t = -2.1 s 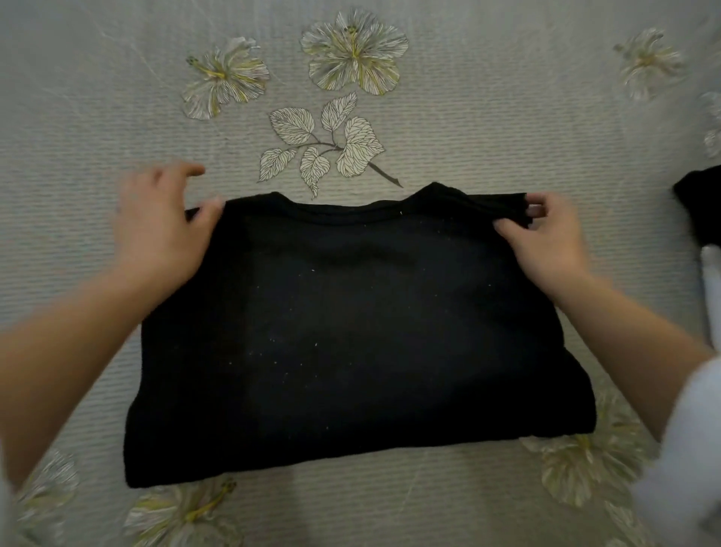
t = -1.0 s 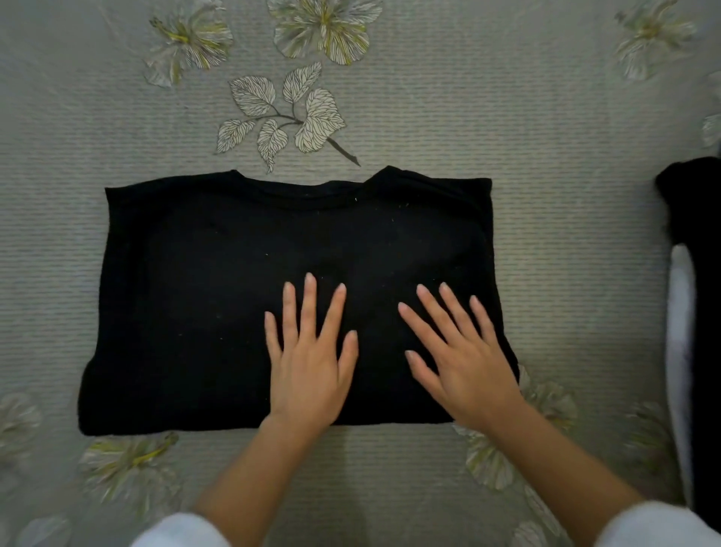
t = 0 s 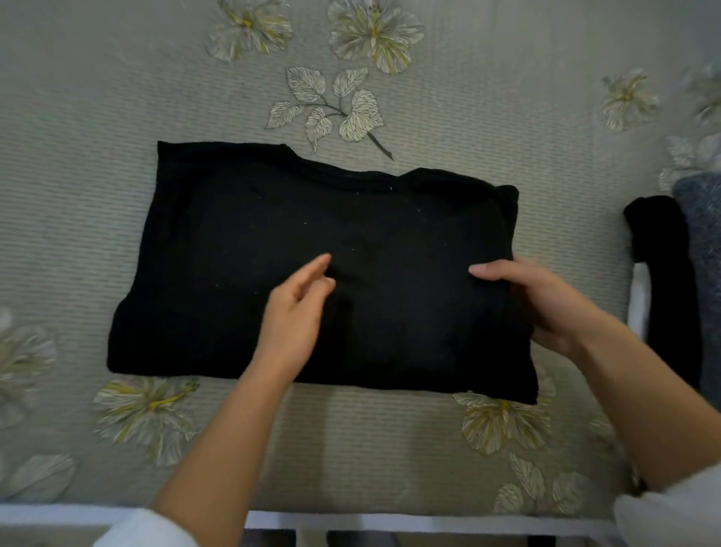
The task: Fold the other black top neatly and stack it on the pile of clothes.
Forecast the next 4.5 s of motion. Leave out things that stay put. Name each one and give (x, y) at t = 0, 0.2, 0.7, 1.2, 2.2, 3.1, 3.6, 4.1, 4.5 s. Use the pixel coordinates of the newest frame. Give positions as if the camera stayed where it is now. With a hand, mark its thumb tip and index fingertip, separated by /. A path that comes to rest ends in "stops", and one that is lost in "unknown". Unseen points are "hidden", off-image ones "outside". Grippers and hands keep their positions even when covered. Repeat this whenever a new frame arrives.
black top: (327, 271) (286, 270) (228, 250) (225, 258) (190, 300) (196, 301) (182, 321) (404, 417) outside
left hand: (329, 276)/(333, 249) (269, 277)/(280, 255) (86, 261)/(152, 262) (136, 300)/(129, 274) (161, 327)/(119, 291) (138, 352)/(63, 339) (90, 384)/(93, 383) (169, 385)/(181, 354) outside
right hand: (474, 272)/(448, 264) (386, 237)/(369, 230) (135, 252)/(177, 193) (260, 261)/(286, 221) (189, 270)/(180, 219) (284, 247)/(308, 197) (269, 266)/(269, 259) (607, 470)/(595, 415) outside

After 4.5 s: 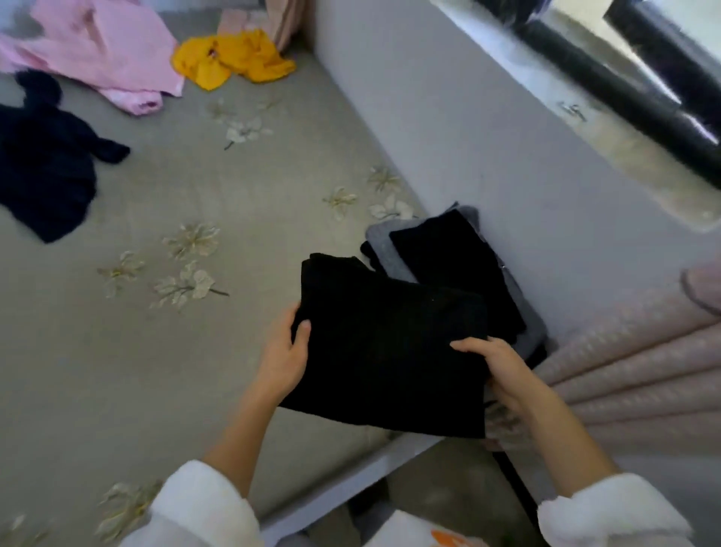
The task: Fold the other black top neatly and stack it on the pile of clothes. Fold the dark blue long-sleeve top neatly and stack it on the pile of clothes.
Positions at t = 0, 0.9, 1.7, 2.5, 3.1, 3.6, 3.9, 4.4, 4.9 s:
black top: (389, 350) (475, 278) (411, 256) stops
left hand: (309, 317)/(309, 299) (445, 227)/(453, 209) (426, 281)/(423, 258) outside unknown
right hand: (448, 345)/(442, 338) (501, 318)/(529, 324) (461, 317)/(483, 285) outside/(58, 476) outside outside outside outside outside

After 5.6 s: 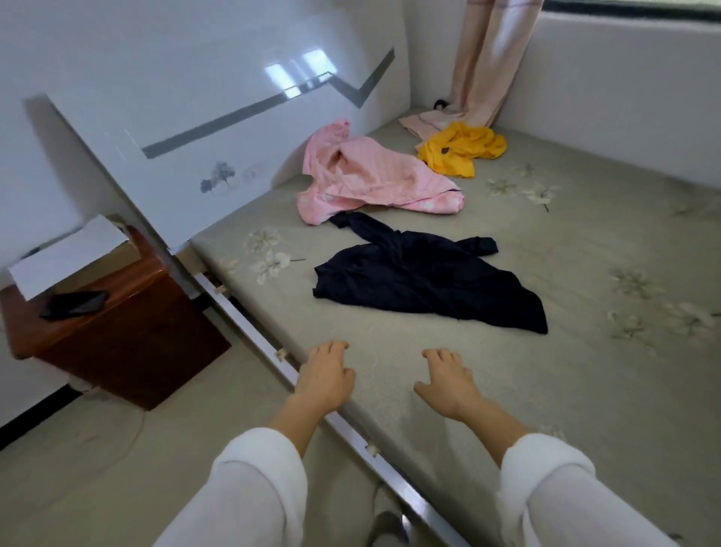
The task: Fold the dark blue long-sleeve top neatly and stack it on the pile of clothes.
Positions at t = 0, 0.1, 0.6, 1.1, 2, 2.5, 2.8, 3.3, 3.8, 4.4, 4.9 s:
dark blue long-sleeve top: (428, 276) (428, 276) (428, 276) (421, 285) (417, 253) (432, 224) (431, 215) (476, 159) (453, 217) (426, 305) (432, 300)
left hand: (348, 364)/(345, 338) (355, 342)/(353, 321) (345, 294)/(342, 284) (330, 272)/(319, 260) (355, 250)/(360, 248) (358, 144)/(356, 146) (369, 83)/(371, 87) (412, 15)/(421, 36) (377, 174)/(376, 183) (341, 297)/(337, 308) (348, 330)/(347, 336)
right hand: (414, 378)/(423, 347) (418, 355)/(428, 329) (410, 296)/(418, 285) (357, 277)/(357, 256) (405, 216)/(409, 211) (471, 167)/(472, 170) (539, 107)/(536, 99) (643, 70)/(628, 76) (546, 234)/(549, 227) (433, 384)/(438, 380) (385, 361)/(382, 367)

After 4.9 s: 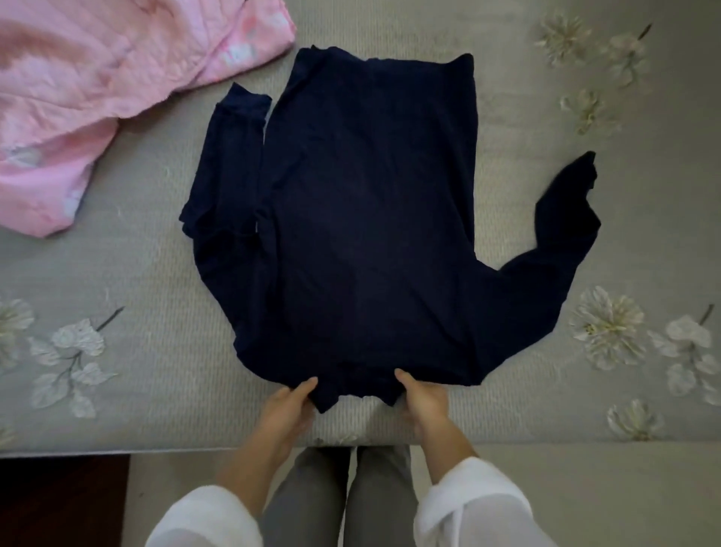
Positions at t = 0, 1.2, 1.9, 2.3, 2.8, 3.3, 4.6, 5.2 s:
dark blue long-sleeve top: (370, 226) (373, 237) (367, 243) (360, 234) (356, 239) (369, 229) (364, 224) (342, 213)
left hand: (318, 379)/(318, 380) (458, 341)/(436, 307) (468, 350)/(456, 312) (450, 373)/(438, 366) (363, 279)/(372, 269) (394, 206)/(402, 185) (180, 192)/(178, 202) (156, 187)/(140, 179)
right hand: (396, 372)/(399, 385) (571, 270)/(557, 266) (613, 271)/(605, 260) (386, 226)/(394, 177) (406, 274)/(408, 243) (404, 279)/(408, 249) (313, 253)/(314, 220) (316, 253)/(317, 223)

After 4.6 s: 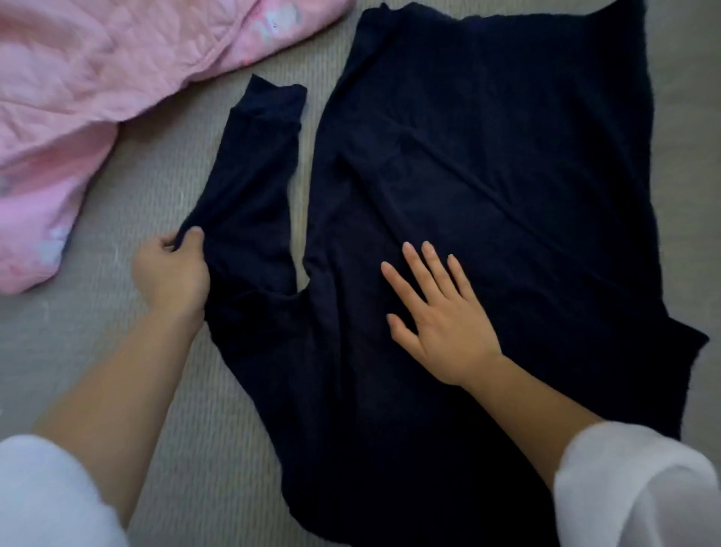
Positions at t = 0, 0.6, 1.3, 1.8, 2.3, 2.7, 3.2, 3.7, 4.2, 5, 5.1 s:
dark blue long-sleeve top: (473, 271) (450, 261) (481, 267) (482, 302) (483, 295) (480, 290) (476, 288) (468, 301) (473, 327) (508, 464) (497, 468)
left hand: (195, 226)/(195, 238) (156, 225)/(135, 211) unknown
right hand: (391, 315)/(391, 262) (395, 315)/(394, 265) (392, 313)/(389, 259) (512, 260)/(500, 256) (507, 200)/(522, 189) (584, 212)/(595, 198) (649, 196)/(655, 166) (540, 257)/(562, 213) outside/(556, 516) outside outside

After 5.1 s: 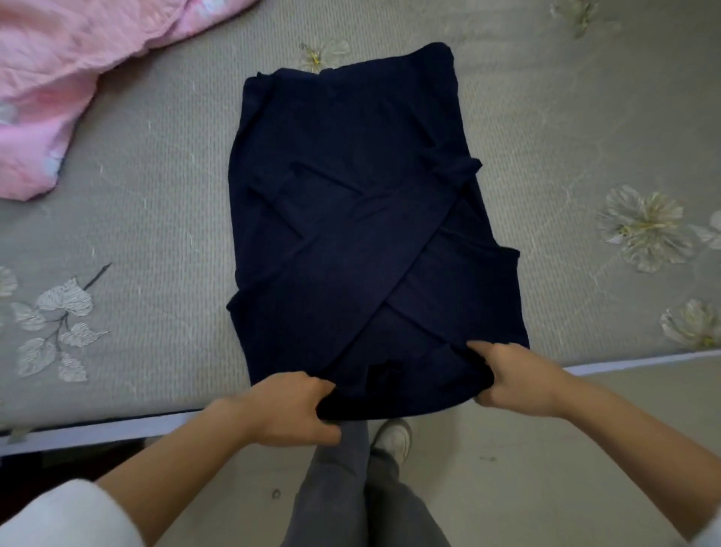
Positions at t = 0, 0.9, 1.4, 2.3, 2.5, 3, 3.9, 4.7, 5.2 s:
dark blue long-sleeve top: (366, 237) (345, 164) (353, 163) (350, 154) (349, 158) (335, 135) (281, 156) (318, 217) (333, 246)
left hand: (336, 427)/(316, 418) (268, 103)/(277, 115) (274, 93)/(263, 76) (381, 187)/(364, 166) (399, 199)/(386, 176) (354, 154)/(359, 148) (231, 221)/(217, 206) (214, 226)/(214, 222) (237, 247)/(233, 241)
right hand: (479, 393)/(462, 360) (416, 96)/(414, 94) (392, 78)/(401, 59) (434, 147)/(442, 111) (446, 133)/(464, 126) (385, 94)/(386, 98) (250, 140)/(227, 117) (388, 228)/(405, 236) (350, 170)/(343, 158)

